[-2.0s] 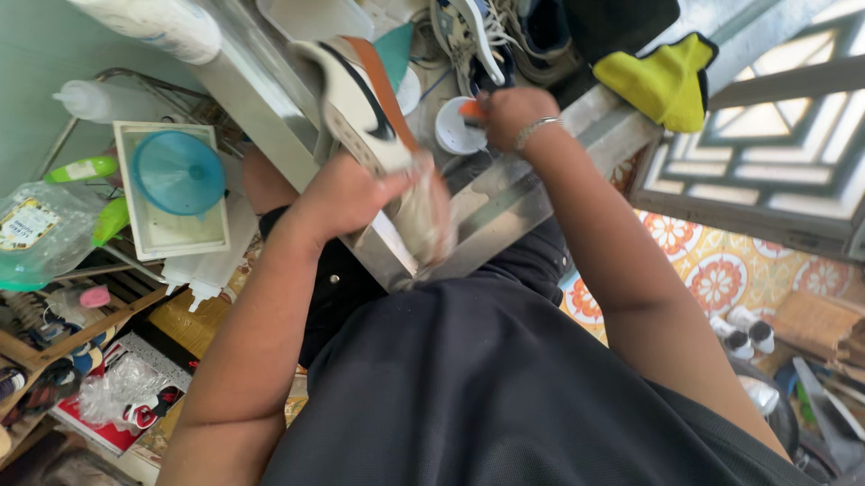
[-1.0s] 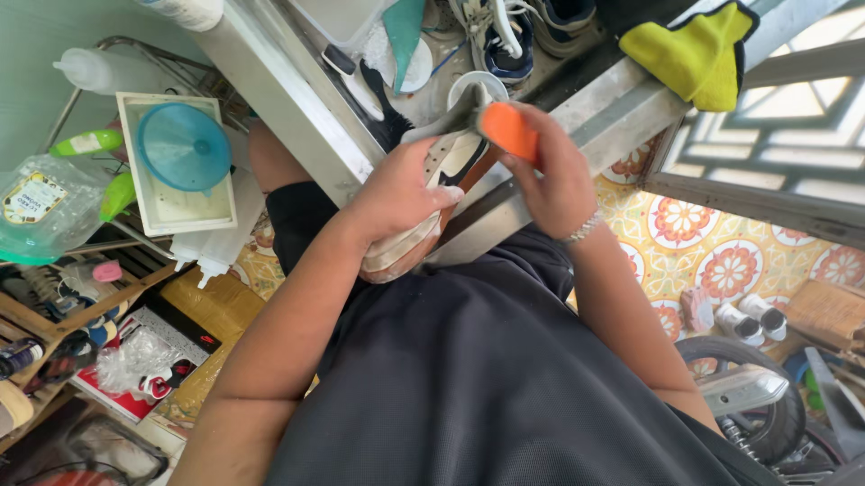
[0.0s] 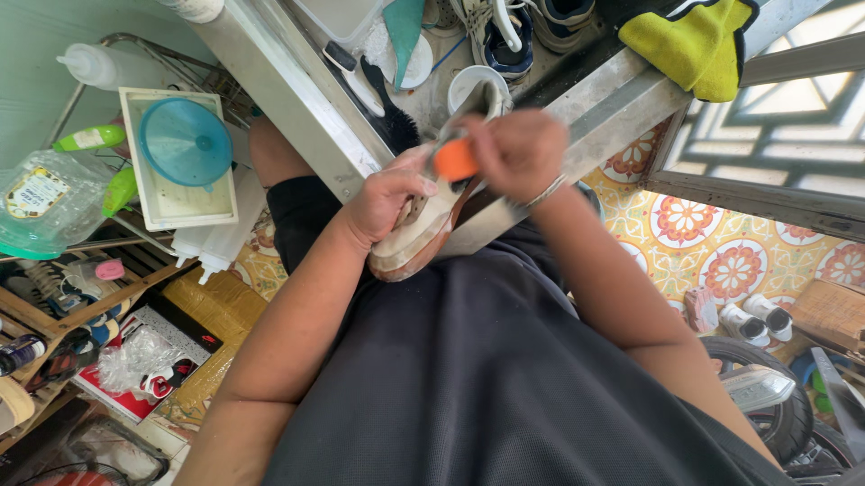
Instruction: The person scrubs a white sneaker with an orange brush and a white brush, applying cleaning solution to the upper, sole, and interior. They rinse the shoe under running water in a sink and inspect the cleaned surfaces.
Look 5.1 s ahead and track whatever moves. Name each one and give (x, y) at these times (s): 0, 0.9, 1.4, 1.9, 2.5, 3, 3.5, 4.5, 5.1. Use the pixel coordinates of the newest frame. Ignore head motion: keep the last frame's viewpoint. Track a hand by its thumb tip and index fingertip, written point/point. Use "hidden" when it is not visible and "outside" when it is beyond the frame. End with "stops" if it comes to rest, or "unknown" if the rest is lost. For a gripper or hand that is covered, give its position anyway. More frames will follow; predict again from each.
white sneaker with black swoosh: (432, 196) (440, 178) (444, 176) (442, 177) (437, 176) (438, 182) (447, 170) (458, 187) (452, 143)
orange scrub brush: (462, 158) (444, 190) (513, 109) (463, 170) (459, 182) (483, 150) (430, 226) (565, 118) (467, 207)
left hand: (422, 176)/(461, 149) (469, 222)/(474, 182) (459, 206)/(468, 147) (444, 196)/(463, 149) (416, 170)/(455, 143) (361, 106)/(480, 126) (370, 110)/(490, 130) (431, 265)/(453, 209) (466, 248)/(458, 177)
right hand: (467, 121)/(475, 143) (459, 156)/(458, 164) (517, 84)/(515, 105) (479, 136)/(484, 152) (473, 142)/(481, 156) (473, 128)/(489, 156) (447, 184)/(472, 197) (585, 95)/(565, 125) (491, 162)/(512, 179)

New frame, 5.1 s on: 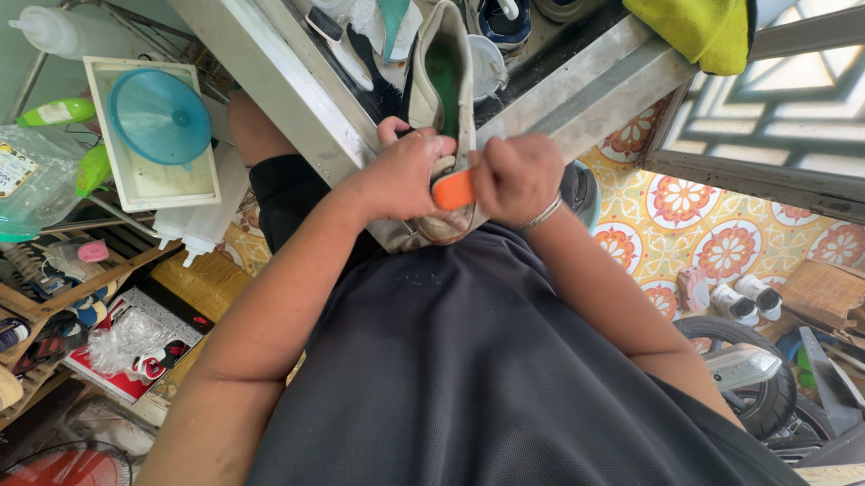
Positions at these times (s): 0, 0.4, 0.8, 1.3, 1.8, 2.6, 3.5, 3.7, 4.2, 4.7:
white sneaker with black swoosh: (443, 121) (448, 123) (394, 100) (319, 127) (310, 128) (432, 133) (442, 133) (446, 130) (458, 135) (469, 136)
orange scrub brush: (459, 189) (503, 143) (526, 54) (495, 52) (470, 50) (513, 145) (530, 141) (513, 157) (567, 102) (536, 137)
left hand: (460, 232)/(450, 158) (471, 223)/(462, 145) (369, 225)/(395, 174) (361, 186)/(334, 138) (395, 150)/(385, 116) (501, 170)/(506, 108) (513, 168)/(498, 94) (513, 167)/(507, 91) (515, 176)/(503, 105) (514, 166)/(510, 87)
right hand: (484, 142)/(506, 160) (513, 113)/(529, 132) (532, 42)/(550, 45) (461, 89)/(467, 83) (485, 75)/(481, 25) (556, 101)/(565, 120) (570, 99)/(575, 109) (551, 123)/(561, 130) (577, 80)/(593, 97) (564, 94)/(581, 111)

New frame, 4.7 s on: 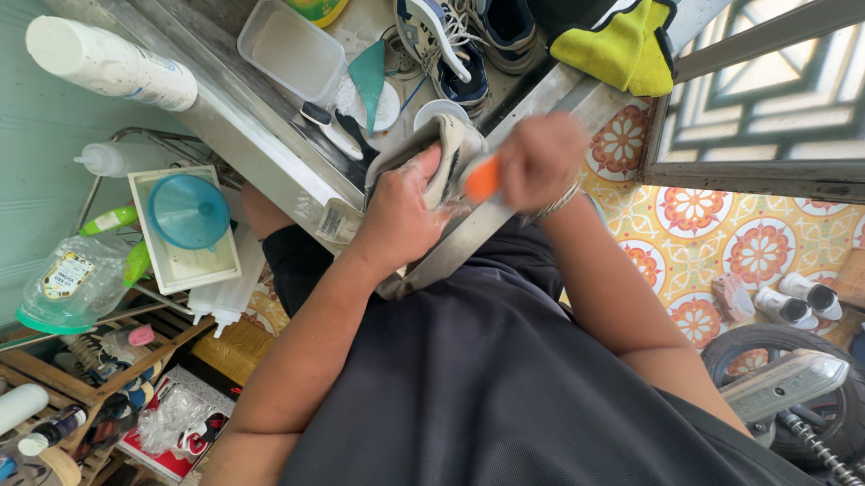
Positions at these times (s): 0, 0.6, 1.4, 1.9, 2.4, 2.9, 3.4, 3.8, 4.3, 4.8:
white sneaker with black swoosh: (426, 186) (419, 193) (427, 213) (432, 208) (431, 213) (429, 209) (436, 203) (435, 200) (448, 197) (432, 166)
orange scrub brush: (488, 177) (489, 163) (470, 199) (502, 150) (482, 185) (473, 186) (514, 143) (484, 163) (576, 106) (508, 166)
left hand: (470, 205)/(453, 141) (451, 217)/(453, 147) (474, 155)/(487, 158) (466, 162)/(474, 164) (469, 160)/(477, 156) (466, 158)/(479, 165) (468, 156)/(481, 163) (465, 154)/(479, 155) (476, 170)/(495, 159) (464, 238)/(437, 163)
right hand: (504, 138)/(522, 149) (499, 134)/(523, 141) (489, 162)/(507, 169) (511, 130)/(521, 136) (502, 148)/(516, 155) (491, 161)/(503, 163) (520, 124)/(530, 132) (498, 142)/(508, 142) (603, 75)/(595, 104) (529, 127)/(541, 152)

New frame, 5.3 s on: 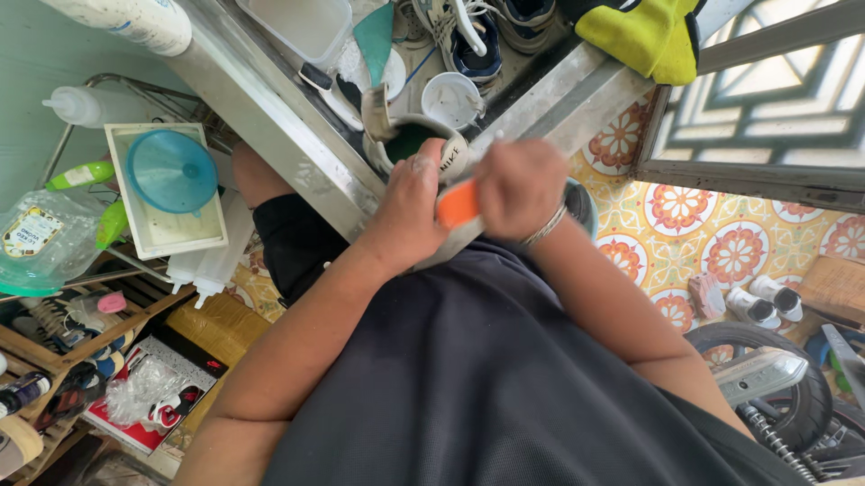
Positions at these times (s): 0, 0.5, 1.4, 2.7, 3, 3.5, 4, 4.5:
white sneaker with black swoosh: (416, 151) (416, 166) (396, 168) (393, 166) (391, 167) (387, 163) (369, 160) (309, 141)
orange scrub brush: (464, 203) (488, 166) (437, 211) (427, 247) (434, 238) (419, 252) (462, 106) hidden
left hand: (462, 205)/(446, 140) (467, 222)/(436, 164) (432, 254)/(411, 206) (422, 250)/(407, 215) (429, 254)/(404, 207) (426, 249)/(402, 200) (400, 269)/(379, 225) (362, 236)/(328, 207)
right hand: (506, 154)/(508, 159) (501, 133)/(509, 145) (453, 177)/(457, 176) (444, 216)/(449, 209) (450, 212)/(449, 206) (446, 208)/(441, 199) (466, 78)/(490, 87) (452, 113)/(447, 100)

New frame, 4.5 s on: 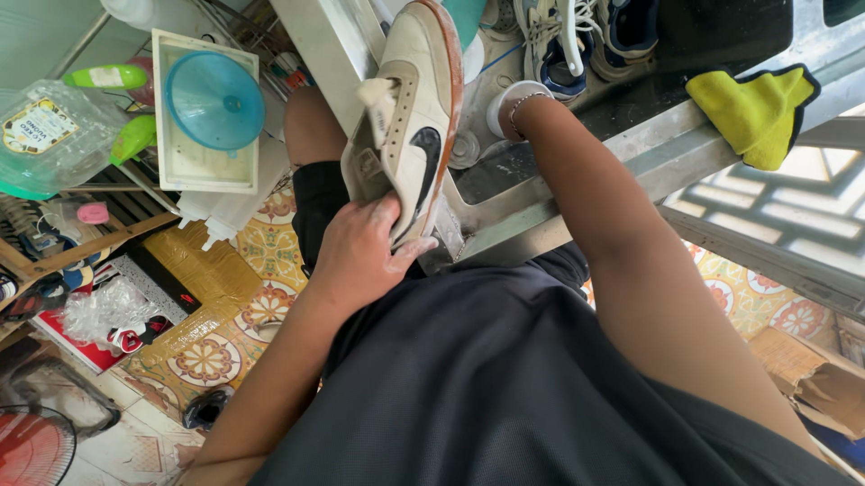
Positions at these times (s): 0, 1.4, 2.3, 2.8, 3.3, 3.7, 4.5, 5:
white sneaker with black swoosh: (406, 128) (500, 175) (501, 182) (496, 176) (499, 179) (506, 175) (499, 180) (523, 178)
orange scrub brush: hidden (476, 240) (505, 222) (487, 254) (514, 224) (492, 246) (502, 263) (596, 187)
left hand: (430, 242)/(402, 201) (485, 259)/(492, 205) (492, 266)/(495, 200) (496, 268)/(489, 215) (492, 268)/(493, 206) (494, 265)/(493, 206) (497, 283)/(504, 229) (491, 283)/(513, 251)
right hand: (525, 122)/(522, 105) (505, 243)/(499, 207) (518, 235)/(513, 192) (522, 252)/(504, 220) (527, 250)/(521, 209) (516, 252)/(509, 214) (513, 275)/(508, 241) (567, 203)/(598, 162)

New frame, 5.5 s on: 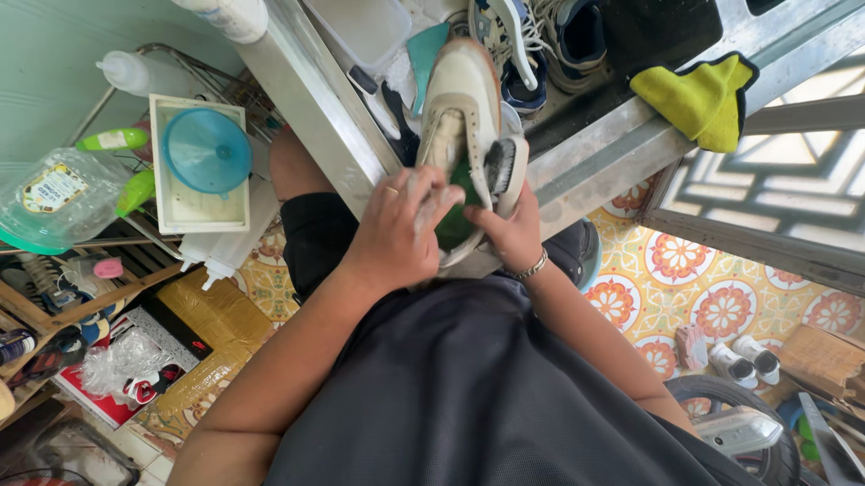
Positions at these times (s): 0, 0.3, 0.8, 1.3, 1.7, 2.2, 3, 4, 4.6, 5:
white sneaker with black swoosh: (459, 149) (446, 178) (424, 192) (371, 186) (371, 186) (393, 165) (378, 155) (384, 174) (386, 176) (401, 175)
orange scrub brush: (507, 173) (499, 172) (472, 170) (481, 136) (488, 110) (432, 121) (396, 171) (414, 134) (388, 180) (412, 137)
left hand: (433, 224)/(459, 194) (429, 139)/(418, 142) (372, 105)/(381, 106) (352, 131)/(353, 135) (368, 133)/(364, 149) (402, 144)/(401, 139) (385, 169)/(390, 139) (379, 182)/(389, 160) (378, 176)/(386, 138) (353, 164)/(369, 139)
right hand: (470, 212)/(484, 171) (475, 213)/(478, 161) (469, 208)/(461, 158) (485, 137)/(488, 129) (499, 131)/(496, 100) (448, 77)/(465, 96) (427, 116)/(434, 119) (425, 104)/(433, 114) (421, 127)/(436, 136) (424, 102)/(432, 114)

